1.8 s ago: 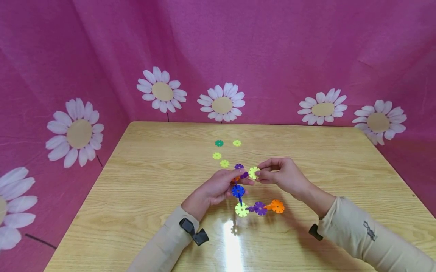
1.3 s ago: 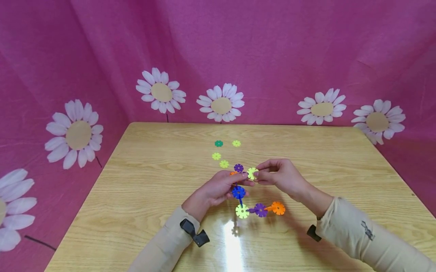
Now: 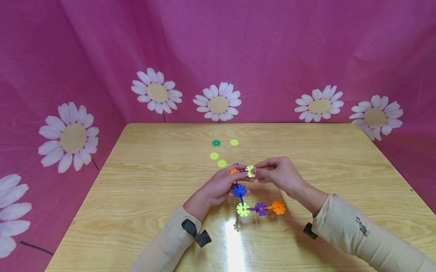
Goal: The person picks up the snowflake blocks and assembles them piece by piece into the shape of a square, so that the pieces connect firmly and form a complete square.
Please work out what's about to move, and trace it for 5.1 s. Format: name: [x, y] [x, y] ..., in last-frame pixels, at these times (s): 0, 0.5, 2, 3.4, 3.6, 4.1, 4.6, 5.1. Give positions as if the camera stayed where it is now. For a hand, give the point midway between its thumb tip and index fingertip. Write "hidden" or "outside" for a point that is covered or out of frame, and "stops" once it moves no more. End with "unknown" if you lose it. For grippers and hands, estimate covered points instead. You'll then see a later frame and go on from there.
lime snowflake block: [234, 142] [234, 142] [234, 142] [249, 151] [252, 153] [257, 164] [256, 171] [256, 175]
right hand: [254, 168] [254, 168] [234, 144] [251, 148] [253, 151] [258, 161] [259, 169] [259, 173]

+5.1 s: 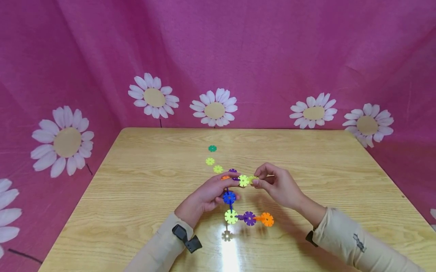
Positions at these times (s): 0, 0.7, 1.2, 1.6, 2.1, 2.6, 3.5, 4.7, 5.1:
multicolored snowflake block assembly: [232, 202] [231, 204] [231, 204] [231, 205] [231, 204] [226, 207] [222, 209] stops
lime snowflake block: [244, 181] [242, 182] [243, 181] [243, 183] [241, 181] [237, 183] [233, 186] stops
lime snowflake block: [252, 180] [251, 181] [251, 181] [252, 182] [250, 179] [245, 182] [241, 186] stops
left hand: [242, 176] [240, 177] [241, 178] [242, 178] [240, 178] [236, 180] [232, 182] stops
right hand: [255, 178] [254, 183] [255, 184] [255, 183] [252, 180] [243, 162] [215, 144] [216, 148] [217, 147]

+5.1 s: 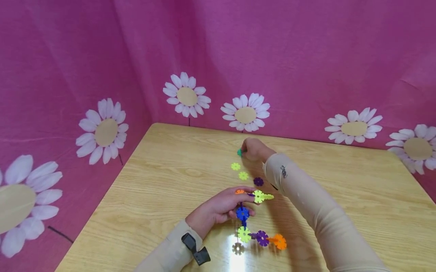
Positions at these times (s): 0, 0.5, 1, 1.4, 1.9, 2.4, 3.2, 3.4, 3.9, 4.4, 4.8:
multicolored snowflake block assembly: [245, 219] [242, 218] [238, 215] [240, 215] [242, 215] [243, 216] [242, 214] [243, 213] [259, 221] [261, 232] [257, 237]
lime snowflake block: [258, 196] [255, 196] [250, 192] [253, 192] [256, 192] [256, 194] [255, 192] [255, 192] [262, 193] [254, 205] [249, 212]
lime snowflake block: [268, 196] [264, 196] [260, 192] [263, 192] [265, 192] [265, 193] [264, 192] [264, 191] [270, 188] [259, 196] [252, 199]
green snowflake block: [240, 153] [248, 154] [273, 177] [276, 189] [276, 194] [275, 196] [273, 194] [272, 193] [279, 187] [265, 191] [257, 196]
right hand: [244, 152] [250, 153] [275, 174] [278, 186] [278, 190] [277, 192] [274, 191] [274, 190] [278, 182] [264, 183] [257, 184]

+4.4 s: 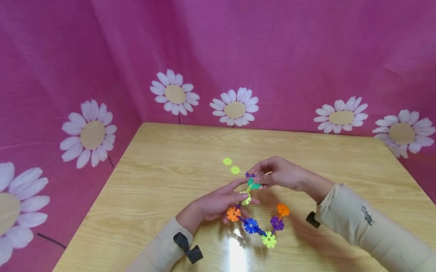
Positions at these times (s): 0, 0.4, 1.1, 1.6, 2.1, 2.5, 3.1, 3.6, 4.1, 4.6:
multicolored snowflake block assembly: [252, 224] [249, 228] [244, 222] [245, 223] [246, 220] [246, 221] [247, 219] [247, 216] [249, 217] [252, 218]
lime snowflake block: [245, 198] [240, 205] [233, 203] [234, 203] [234, 201] [234, 202] [234, 200] [234, 199] [236, 199] [239, 200]
green snowflake block: [254, 184] [247, 189] [237, 185] [238, 186] [238, 184] [238, 185] [238, 184] [237, 183] [239, 182] [241, 183]
purple snowflake block: [250, 175] [250, 175] [250, 175] [250, 174] [253, 173] [255, 173] [258, 173] [259, 180] [254, 184] [249, 184]
right hand: [254, 176] [248, 178] [256, 168] [251, 173] [255, 172] [258, 170] [262, 171] [262, 178] [257, 184] [252, 185]

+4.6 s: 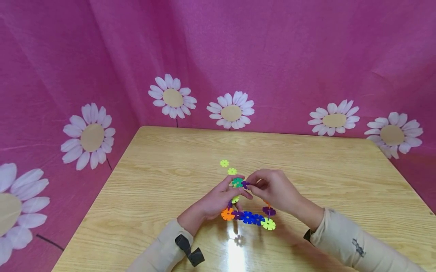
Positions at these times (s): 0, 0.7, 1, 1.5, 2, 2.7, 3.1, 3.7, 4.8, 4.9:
lime snowflake block: [232, 172] [232, 172] [232, 172] [232, 172] [232, 172] [231, 172] [231, 171] [238, 166] [254, 179] [254, 181]
right hand: [248, 185] [248, 187] [247, 187] [247, 183] [245, 164] [234, 168] [234, 168] [242, 164] [259, 177] [259, 178]

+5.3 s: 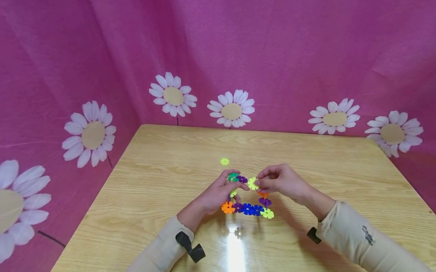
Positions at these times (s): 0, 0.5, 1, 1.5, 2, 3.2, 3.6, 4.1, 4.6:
multicolored snowflake block assembly: [249, 209] [249, 211] [249, 213] [247, 213] [245, 214] stops
right hand: [257, 180] [256, 180] [255, 180] [253, 174] [242, 161] [230, 157] [227, 158] stops

